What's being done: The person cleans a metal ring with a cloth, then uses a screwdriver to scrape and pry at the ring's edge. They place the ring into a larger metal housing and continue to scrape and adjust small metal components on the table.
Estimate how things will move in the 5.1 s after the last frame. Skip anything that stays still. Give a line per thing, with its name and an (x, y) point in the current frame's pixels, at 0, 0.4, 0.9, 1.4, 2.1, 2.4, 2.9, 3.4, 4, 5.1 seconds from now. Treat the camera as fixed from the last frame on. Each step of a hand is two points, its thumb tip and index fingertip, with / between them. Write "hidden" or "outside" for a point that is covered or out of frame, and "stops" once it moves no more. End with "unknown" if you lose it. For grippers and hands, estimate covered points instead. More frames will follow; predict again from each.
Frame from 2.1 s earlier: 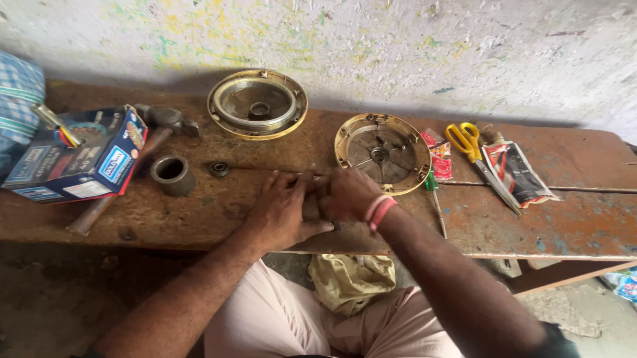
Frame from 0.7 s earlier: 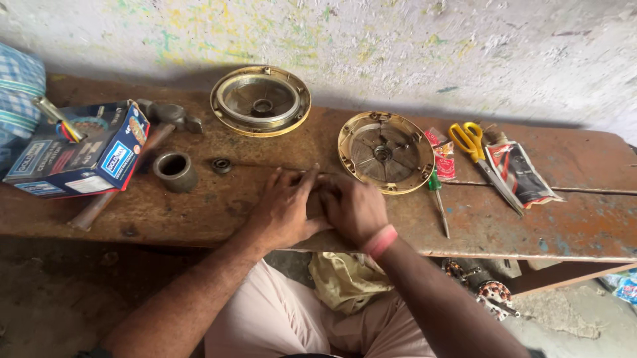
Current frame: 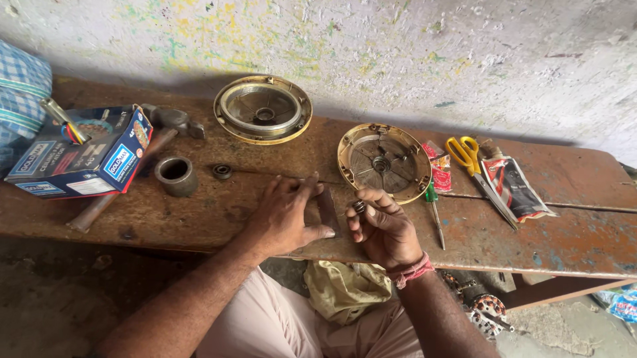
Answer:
right hand: (373, 209)/(362, 194) (367, 212)/(361, 195) (339, 224)/(337, 211) (323, 204)/(327, 198) (326, 209)/(327, 206) (329, 211)/(324, 203) (332, 214)/(335, 207) (328, 204)/(333, 202) (326, 198)/(325, 188) (328, 215)/(334, 214)

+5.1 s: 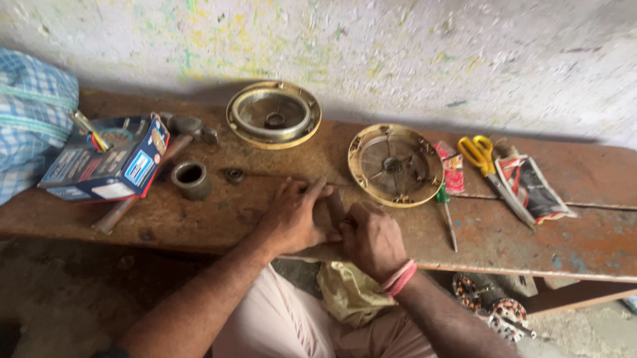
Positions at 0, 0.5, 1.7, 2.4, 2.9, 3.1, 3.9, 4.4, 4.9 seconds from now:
small metal bearing ring: hidden hidden hidden (354, 199) (351, 211) (338, 203) (330, 193) (325, 188) (333, 190)
brown and green emery cloth strip: (336, 209) (337, 207) hidden (336, 199) (347, 208) (351, 211) (359, 198) (356, 198) (352, 199)
left hand: (337, 238)/(322, 177) (339, 239)/(322, 178) (339, 238)/(323, 179) (335, 220)/(323, 166) (350, 219)/(349, 203) (339, 209)/(336, 197) (326, 194)/(325, 185) (325, 194)/(330, 181) (330, 195)/(335, 186)
right hand: (338, 215)/(345, 214) (346, 219)/(353, 217) (334, 200)/(329, 196) (360, 197)/(355, 195) (365, 204)/(357, 207) (351, 212)/(357, 205) (370, 212)/(368, 202) (362, 210)/(367, 197) (352, 212)/(361, 205)

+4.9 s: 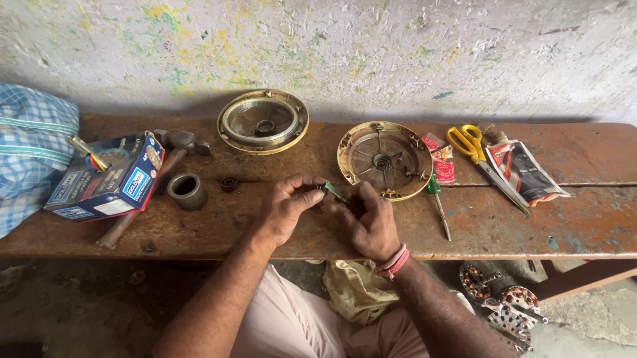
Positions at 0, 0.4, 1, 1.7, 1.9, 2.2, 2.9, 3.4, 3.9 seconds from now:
small metal bearing ring: (321, 189) (320, 188) (326, 194) (318, 191) (307, 179) (316, 186) stops
yellow-handled scissors: (481, 162) (481, 162) (481, 162) (481, 162) (481, 162) (481, 162) (482, 164) (503, 150) (474, 126)
left hand: (319, 193)/(323, 184) (319, 193)/(324, 185) (323, 198)/(328, 191) (323, 194)/(325, 192) (311, 184)/(308, 177) (317, 194)/(316, 184) stops
right hand: (340, 208)/(348, 200) (347, 208)/(353, 202) (337, 204)/(336, 190) (338, 209)/(333, 198) (351, 209)/(350, 182) (434, 204)/(449, 193) (501, 189)/(507, 176) (562, 130)/(572, 126) (502, 115)/(502, 115)

